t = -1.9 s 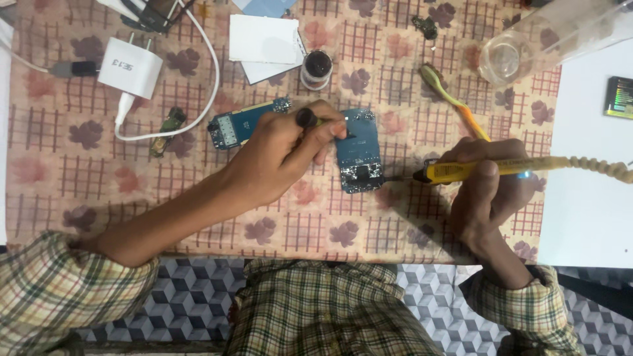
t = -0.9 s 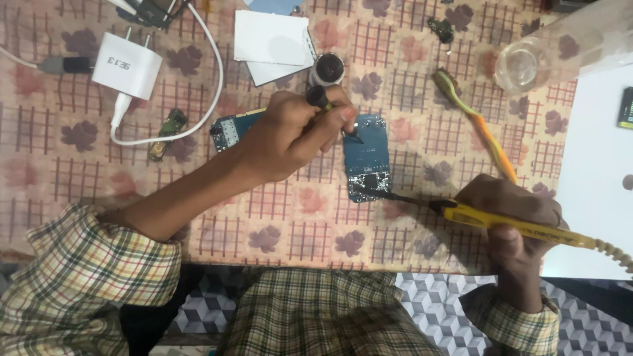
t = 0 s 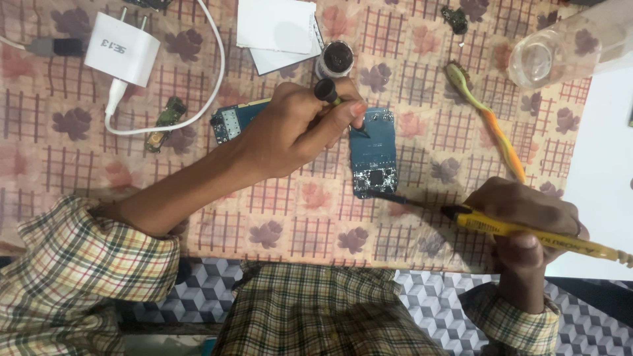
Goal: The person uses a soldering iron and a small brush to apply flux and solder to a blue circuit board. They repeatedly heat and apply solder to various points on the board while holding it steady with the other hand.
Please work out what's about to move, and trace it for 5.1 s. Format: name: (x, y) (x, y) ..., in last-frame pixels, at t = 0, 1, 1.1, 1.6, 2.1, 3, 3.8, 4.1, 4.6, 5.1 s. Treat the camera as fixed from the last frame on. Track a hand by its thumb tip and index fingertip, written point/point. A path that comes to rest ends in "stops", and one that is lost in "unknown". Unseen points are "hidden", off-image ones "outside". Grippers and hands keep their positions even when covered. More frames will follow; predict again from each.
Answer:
yellow soldering iron: (500, 228) (493, 222) (501, 219) (499, 213) (496, 199) (502, 188) (472, 56) (448, 61) (487, 53) (568, 148)
black and green precision screwdriver: (342, 108) (342, 105) (342, 106) (340, 105) (341, 105) (339, 105) (362, 172) (361, 170) (359, 169) (344, 152)
small round flux jar: (336, 59) (336, 59) (336, 59) (336, 59) (336, 59) (336, 59) (334, 57) (332, 59) (301, 84) (301, 84)
left hand: (355, 109)/(358, 120) (356, 109)/(358, 122) (355, 110)/(356, 124) (354, 109)/(356, 122) (355, 110)/(357, 121) (352, 107)/(355, 118) (375, 183)/(366, 167) (376, 182)/(365, 168) (375, 181)/(359, 167) (357, 150)/(349, 158)
right hand: (513, 230)/(496, 223) (514, 225)/(494, 213) (520, 223)/(499, 211) (522, 213)/(501, 200) (518, 191)/(496, 188) (532, 179)/(502, 178) (490, 47)/(487, 42) (432, 52)/(436, 45) (538, 34)/(503, 43) (594, 139)/(560, 135)

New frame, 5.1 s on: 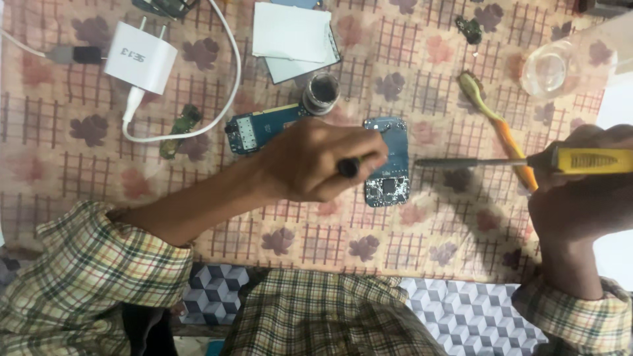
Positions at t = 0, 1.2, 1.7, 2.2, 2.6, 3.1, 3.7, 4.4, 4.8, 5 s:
yellow soldering iron: (584, 161) (503, 210) (505, 213) (503, 234) (501, 236) (502, 261) (503, 249) (510, 228) (506, 238) (507, 219)
black and green precision screwdriver: (363, 161) (358, 146) stops
left hand: (376, 160)/(367, 167) (371, 149)/(364, 155) (371, 149)/(366, 157) (373, 148)/(367, 155) (370, 149)/(368, 151) (372, 150)/(367, 153) stops
right hand: (610, 153)/(575, 148) (530, 199)/(513, 199) (534, 213)/(535, 197) (511, 230)/(533, 222) (493, 227)/(511, 218) (463, 241)/(481, 244) (492, 239)/(511, 232) (520, 222)/(530, 205) (510, 227)/(512, 219) (508, 207)/(525, 200)

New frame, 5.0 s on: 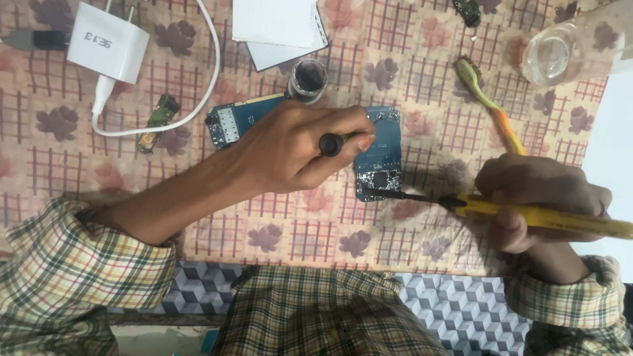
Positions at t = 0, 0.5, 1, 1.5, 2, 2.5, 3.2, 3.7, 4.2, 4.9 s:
yellow soldering iron: (504, 212) (498, 155) (504, 149) (502, 156) (503, 166) (498, 170) (496, 171) (497, 171) (500, 171) (507, 168)
left hand: (366, 142)/(357, 146) (365, 141)/(360, 144) (364, 141)/(360, 144) (364, 143)/(359, 146) (364, 143)/(359, 146) (361, 143)/(357, 147) (360, 136)/(341, 170) (360, 127)/(343, 163) (362, 129)/(345, 164) (365, 135)/(353, 167)
right hand: (506, 199)/(524, 191) (503, 137)/(497, 141) (519, 128)/(506, 140) (518, 132)/(506, 135) (504, 160)/(496, 150) (505, 185)/(484, 172) (505, 181)/(487, 163) (506, 177)/(486, 160) (508, 175)/(486, 160) (516, 169)/(509, 152)

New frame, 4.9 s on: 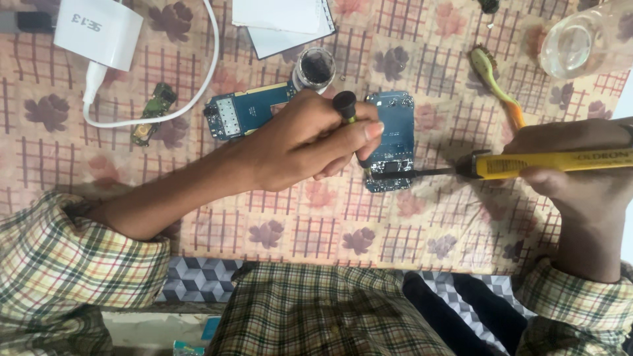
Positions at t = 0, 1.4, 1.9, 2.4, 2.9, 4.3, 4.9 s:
yellow soldering iron: (516, 165) (518, 157) (520, 151) (519, 153) (525, 150) (529, 143) (546, 136)
black and green precision screwdriver: (354, 130) (351, 116) (356, 125) (355, 131) (356, 128) (360, 126) (358, 109)
left hand: (371, 129)/(357, 162) (368, 112)/(351, 146) (370, 128)/(358, 158) (372, 130)/(359, 161) (375, 127)/(356, 160) (382, 125)/(360, 156) (376, 103)/(356, 139)
right hand: (526, 166)/(518, 149) (532, 150)/(516, 142) (550, 135)/(524, 137) (546, 123)/(525, 148) (549, 120)/(526, 143) (566, 110)/(528, 135) (600, 98)/(547, 147)

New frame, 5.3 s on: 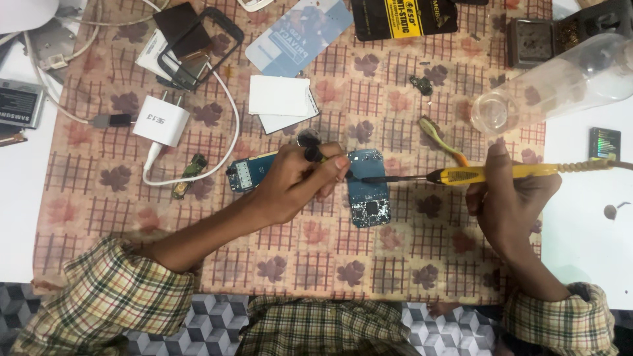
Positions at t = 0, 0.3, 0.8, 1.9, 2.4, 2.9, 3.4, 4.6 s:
yellow soldering iron: (475, 174) (473, 176) (478, 168) (476, 176) (476, 177) (476, 177) (471, 177) (466, 194)
black and green precision screwdriver: (330, 164) (328, 162) (324, 168) (322, 174) (322, 175) (317, 176) (322, 173) (326, 176)
left hand: (339, 158)/(333, 186) (336, 156)/(324, 186) (334, 166)/(327, 190) (335, 173)/(325, 197) (336, 172)/(320, 198) (333, 164)/(314, 193) (351, 183)/(331, 177) (347, 190)/(337, 184)
right hand: (497, 147)/(477, 179) (495, 150)/(472, 178) (508, 148)/(480, 176) (507, 159)/(481, 194) (506, 158)/(484, 197) (505, 160)/(482, 196) (497, 159)/(474, 188) (485, 174)/(467, 185)

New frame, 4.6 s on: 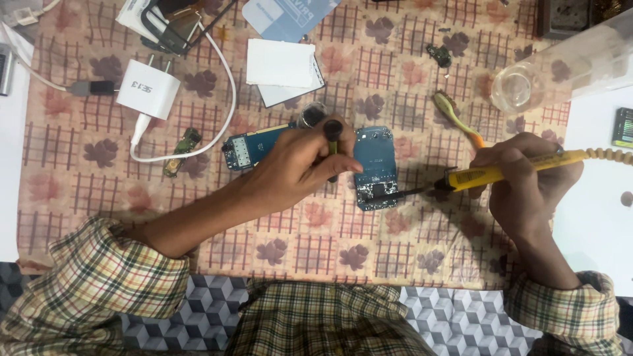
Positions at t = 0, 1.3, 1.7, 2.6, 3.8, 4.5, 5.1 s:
yellow soldering iron: (487, 175) (480, 175) (478, 177) (477, 180) (478, 185) stops
left hand: (356, 168)/(346, 160) (364, 176)/(354, 154) (363, 175)/(352, 156) (364, 177)/(350, 156) stops

